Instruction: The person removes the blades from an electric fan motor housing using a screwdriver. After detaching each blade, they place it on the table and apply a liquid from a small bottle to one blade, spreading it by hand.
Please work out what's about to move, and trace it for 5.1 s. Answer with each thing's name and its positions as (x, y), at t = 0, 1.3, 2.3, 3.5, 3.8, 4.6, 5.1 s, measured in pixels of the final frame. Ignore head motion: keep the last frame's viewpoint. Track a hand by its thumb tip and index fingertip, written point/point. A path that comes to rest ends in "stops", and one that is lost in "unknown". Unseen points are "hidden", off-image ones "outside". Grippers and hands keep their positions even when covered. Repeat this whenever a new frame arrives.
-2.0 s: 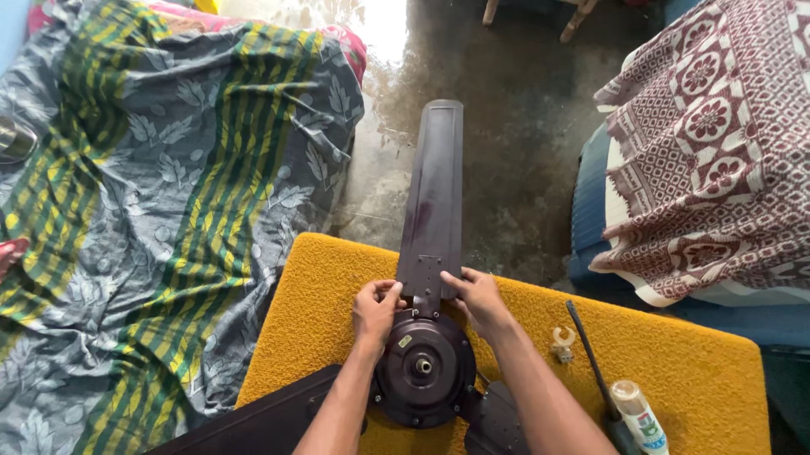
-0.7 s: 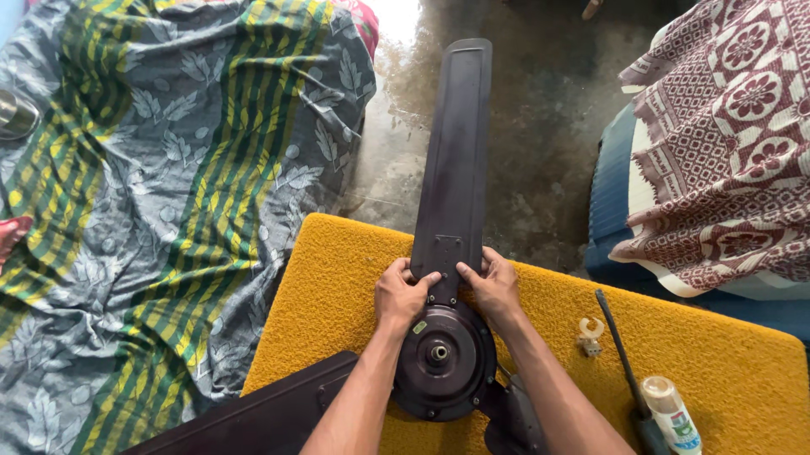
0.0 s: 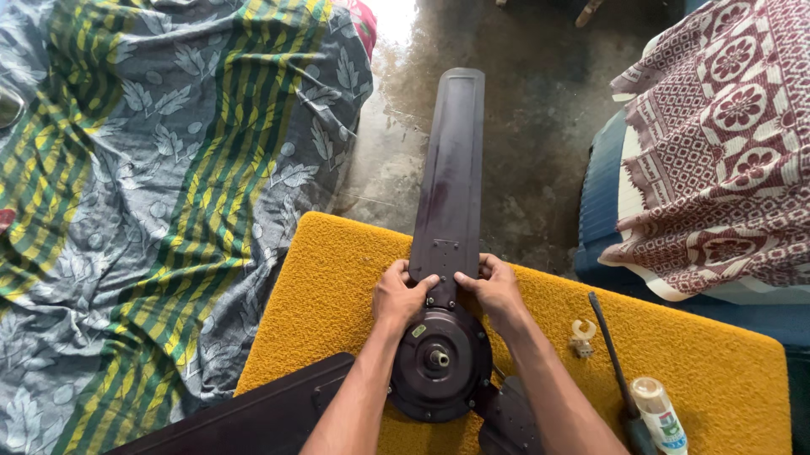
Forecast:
dark ceiling fan motor with attached blades: (438, 361) (433, 366) (461, 371) stops
dark fan blade: (452, 179) (457, 170) (466, 161) stops
left hand: (435, 282)/(415, 269) (437, 277)/(424, 255) (433, 309)/(433, 294) (435, 308)/(444, 296) (438, 308)/(437, 295) (431, 304)/(436, 292) (438, 308)/(447, 296)

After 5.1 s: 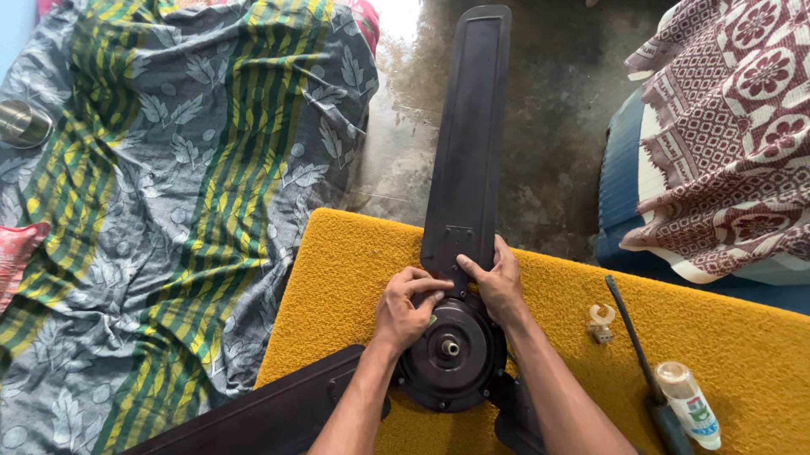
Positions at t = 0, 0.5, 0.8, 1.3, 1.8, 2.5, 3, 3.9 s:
dark fan blade: (471, 145) (468, 150) (469, 149) (472, 151) (500, 174) (507, 198) (476, 158) (483, 177)
green-handled screwdriver: hidden hidden hidden hidden hidden hidden (514, 366) (540, 379)
small metal screw: (444, 291) (447, 291) (447, 291) (446, 290) (448, 307) (447, 323) (447, 323) hidden
left hand: (443, 296)/(452, 284) (446, 295)/(446, 286) (446, 297)/(450, 287) (444, 294)/(449, 287) (456, 312)/(445, 298) (430, 287)/(429, 294) (467, 270)/(441, 267) (465, 256)/(433, 253)
right hand: (458, 257)/(467, 236) (459, 256)/(467, 235) (459, 256)/(467, 237) (459, 256)/(468, 235) (472, 278)/(481, 258) (477, 296)/(485, 275) (464, 288)/(471, 258) (546, 398)/(546, 372)

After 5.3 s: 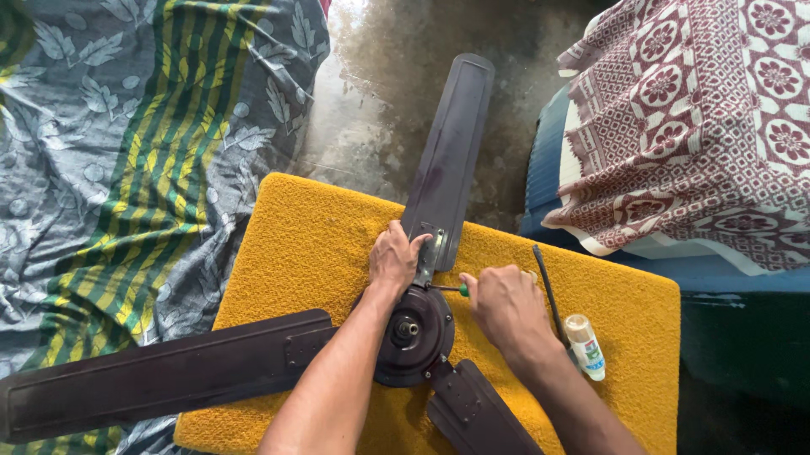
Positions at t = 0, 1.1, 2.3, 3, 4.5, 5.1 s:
dark fan blade: (449, 164) (447, 165) (464, 157) (457, 153) (445, 154) (448, 153)
green-handled screwdriver: (462, 289) (450, 289) (449, 289) (449, 287) (445, 283) (443, 283)
right hand: (465, 283)/(488, 301) (457, 288)/(479, 296) (446, 300)/(440, 282) (455, 283)/(476, 288) (458, 287)/(454, 289) (453, 290)/(445, 289)

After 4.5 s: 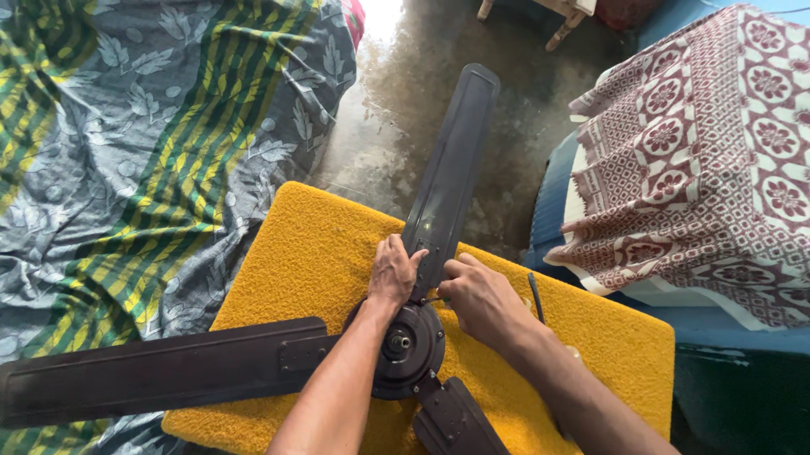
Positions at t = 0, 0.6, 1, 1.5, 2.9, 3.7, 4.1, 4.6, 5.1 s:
dark fan blade: (451, 178) (453, 178) (450, 175) (452, 177) (423, 215) (359, 186) (469, 261) outside outside
green-handled screwdriver: (438, 298) (436, 300) (435, 300) (431, 302) (500, 381) stops
small metal screw: (423, 301) (424, 302) (422, 303) (421, 304) (418, 330) (375, 345) hidden hidden hidden
left hand: (427, 249)/(401, 239) (427, 251)/(403, 243) (428, 251)/(404, 243) (427, 250)/(404, 243) (390, 263)/(390, 269) (336, 281)/(334, 281) (413, 319)/(417, 327) (581, 417)/(565, 401) (600, 303)/(601, 304)
right hand: (450, 303)/(446, 305) (445, 305)/(437, 304) (437, 296)/(454, 302) (440, 303)/(478, 317) (436, 315)/(431, 307) (378, 345)/(385, 348) (495, 373)/(483, 347) (649, 435)/(666, 416) outside

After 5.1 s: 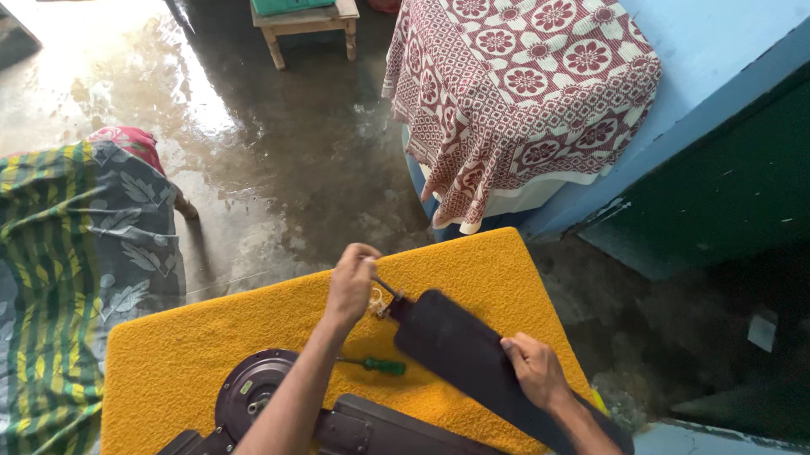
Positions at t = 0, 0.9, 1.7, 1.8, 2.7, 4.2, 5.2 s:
dark ceiling fan motor with attached blades: (263, 402) (263, 402) (263, 402) (263, 402) (263, 402) (251, 407) (225, 409)
dark fan blade: (500, 373) (511, 349) (507, 334) stops
small plastic bottle with white label: (437, 322) (437, 322) (437, 322) (432, 325) (429, 382) (424, 388) (424, 388)
long metal file with dark handle: (386, 286) (386, 286) (386, 286) (406, 314) (403, 359) (374, 383) (374, 383)
small white plastic clip piece: (377, 303) (377, 303) (377, 303) (375, 308) (353, 353) (340, 374) (340, 374)
left hand: (367, 262)/(375, 259) (428, 344)/(423, 336) (403, 295)/(400, 280) (386, 308)/(390, 284) (342, 356)/(352, 330) (205, 395)/(187, 387) (198, 407)/(172, 392)
right hand: (506, 340)/(514, 357) (529, 324)/(532, 315) (429, 283)/(434, 275) (426, 305)/(435, 294) (413, 364)/(414, 338) outside/(345, 388) outside/(308, 396)

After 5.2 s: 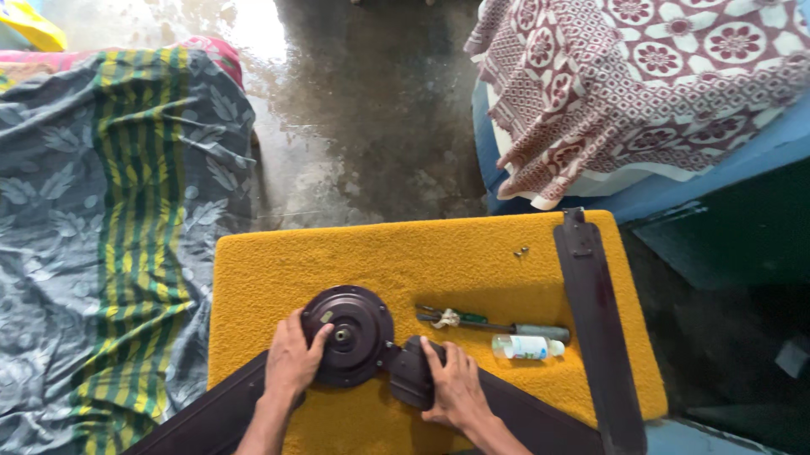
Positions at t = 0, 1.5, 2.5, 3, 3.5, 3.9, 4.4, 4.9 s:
dark ceiling fan motor with attached blades: (346, 335) (347, 310) (352, 305) (353, 308) (344, 302) stops
green-handled screwdriver: (458, 315) (458, 315) (458, 315) (474, 329) (412, 328) (397, 323) (386, 325) (384, 327)
left hand: (329, 328)/(299, 309) (335, 301)/(305, 275) (373, 352)/(356, 362) (365, 340)/(315, 356) (380, 326)/(309, 280) stops
right hand: (425, 421)/(426, 338) (397, 369)/(424, 313) (478, 322)/(481, 309) (486, 332)/(488, 318) (425, 326)/(432, 313) (413, 322)/(419, 311) (406, 329)/(406, 314) (405, 328)/(403, 316)

